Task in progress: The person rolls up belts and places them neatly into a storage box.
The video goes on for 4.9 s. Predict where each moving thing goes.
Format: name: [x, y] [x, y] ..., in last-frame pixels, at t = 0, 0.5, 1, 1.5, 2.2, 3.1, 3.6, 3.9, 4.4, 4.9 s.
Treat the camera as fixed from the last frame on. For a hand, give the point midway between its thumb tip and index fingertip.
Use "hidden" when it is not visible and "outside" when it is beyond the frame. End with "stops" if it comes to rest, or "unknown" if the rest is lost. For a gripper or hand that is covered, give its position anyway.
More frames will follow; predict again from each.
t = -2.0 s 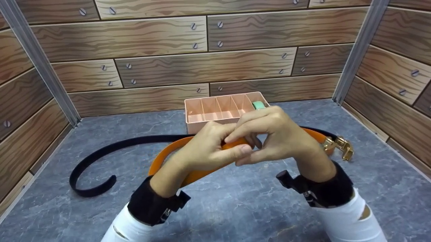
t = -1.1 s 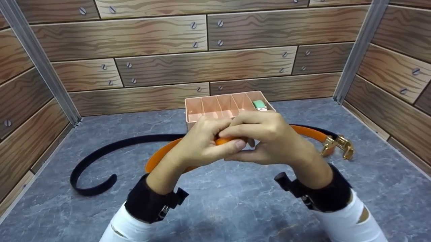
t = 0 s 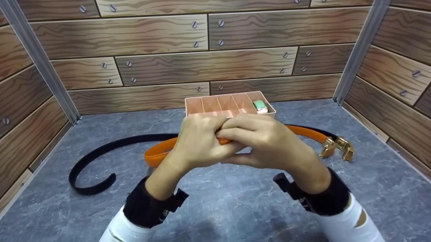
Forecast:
left hand: [243, 141] [249, 144] [237, 143] [247, 145] [248, 146] [248, 145] [237, 144] [250, 143] [243, 141] [252, 143]
right hand: [225, 151] [232, 150] [228, 150] [229, 154] [233, 154] [231, 152] [226, 152] [232, 149] [229, 153] [230, 149]

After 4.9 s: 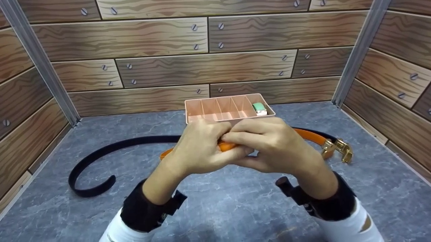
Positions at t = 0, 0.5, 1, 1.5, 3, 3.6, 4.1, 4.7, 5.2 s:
orange belt with gold buckle: [227, 146] [227, 144] [230, 147] [228, 150] [233, 152] [235, 147] [231, 149] [236, 151] [229, 151]
left hand: [251, 145] [245, 143] [253, 150] [238, 151] [254, 156] [253, 151] [243, 153] [256, 149] [241, 152]
right hand: [230, 151] [228, 153] [229, 154] [228, 158] [232, 164] [236, 156] [232, 158] [235, 159] [231, 156]

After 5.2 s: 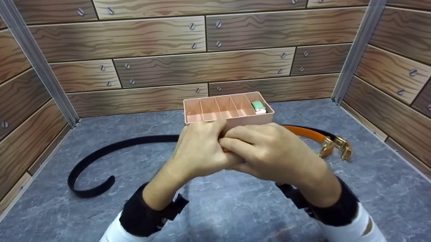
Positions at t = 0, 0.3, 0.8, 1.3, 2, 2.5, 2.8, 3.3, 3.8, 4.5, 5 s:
orange belt with gold buckle: [227, 150] [229, 146] [230, 146] [234, 144] [231, 148] [235, 140] [233, 141] [231, 143] [236, 140] [229, 144] [227, 145]
left hand: [239, 151] [244, 152] [244, 154] [252, 151] [244, 156] [249, 150] [249, 151] [243, 152] [250, 148] [243, 154] [242, 152]
right hand: [228, 155] [233, 156] [232, 161] [235, 155] [232, 159] [242, 149] [242, 150] [232, 154] [236, 152] [230, 157] [229, 156]

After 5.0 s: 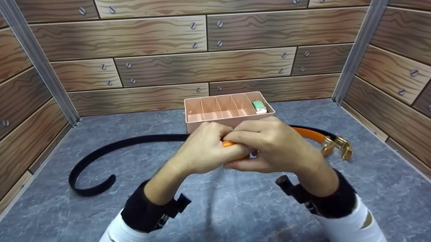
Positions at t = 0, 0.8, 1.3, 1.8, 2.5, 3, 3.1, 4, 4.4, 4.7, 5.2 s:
orange belt with gold buckle: [228, 144] [231, 142] [228, 137] [228, 139] [231, 137] [238, 116] [237, 116] [232, 117] [239, 128] [239, 119] [238, 129]
left hand: [243, 152] [243, 152] [254, 143] [246, 139] [246, 131] [244, 126] [243, 126] [243, 123] [247, 136] [247, 128] [242, 137]
right hand: [230, 155] [230, 154] [232, 148] [231, 143] [231, 140] [250, 114] [250, 114] [246, 118] [244, 130] [246, 122] [244, 134]

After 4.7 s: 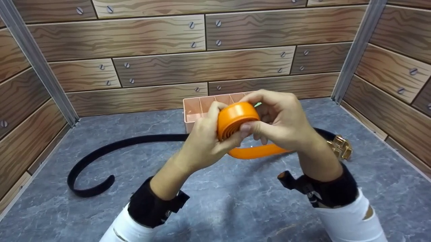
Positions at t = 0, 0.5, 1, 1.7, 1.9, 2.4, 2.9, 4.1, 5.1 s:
orange belt with gold buckle: [237, 119] [236, 129] [235, 119] [234, 126] [232, 120] [236, 130] [236, 131] [238, 124] [236, 120]
left hand: [245, 128] [241, 137] [241, 128] [239, 133] [237, 128] [240, 139] [243, 139] [240, 137] [247, 129]
right hand: [244, 122] [242, 134] [244, 123] [241, 130] [242, 123] [244, 137] [244, 138] [251, 129] [251, 120]

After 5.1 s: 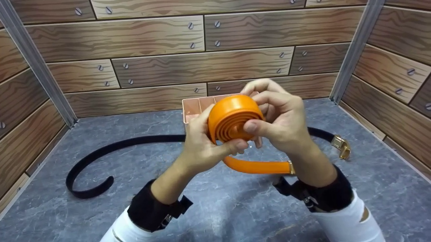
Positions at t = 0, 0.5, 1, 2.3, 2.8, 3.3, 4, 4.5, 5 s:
orange belt with gold buckle: [235, 121] [234, 123] [250, 159] [240, 125] [244, 130] [244, 132] [246, 130] [244, 138] [243, 131]
left hand: [247, 129] [244, 131] [252, 164] [245, 133] [253, 136] [253, 140] [257, 139] [256, 145] [253, 140]
right hand: [251, 120] [251, 128] [255, 146] [247, 121] [260, 116] [255, 119] [263, 110] [254, 124] [256, 113]

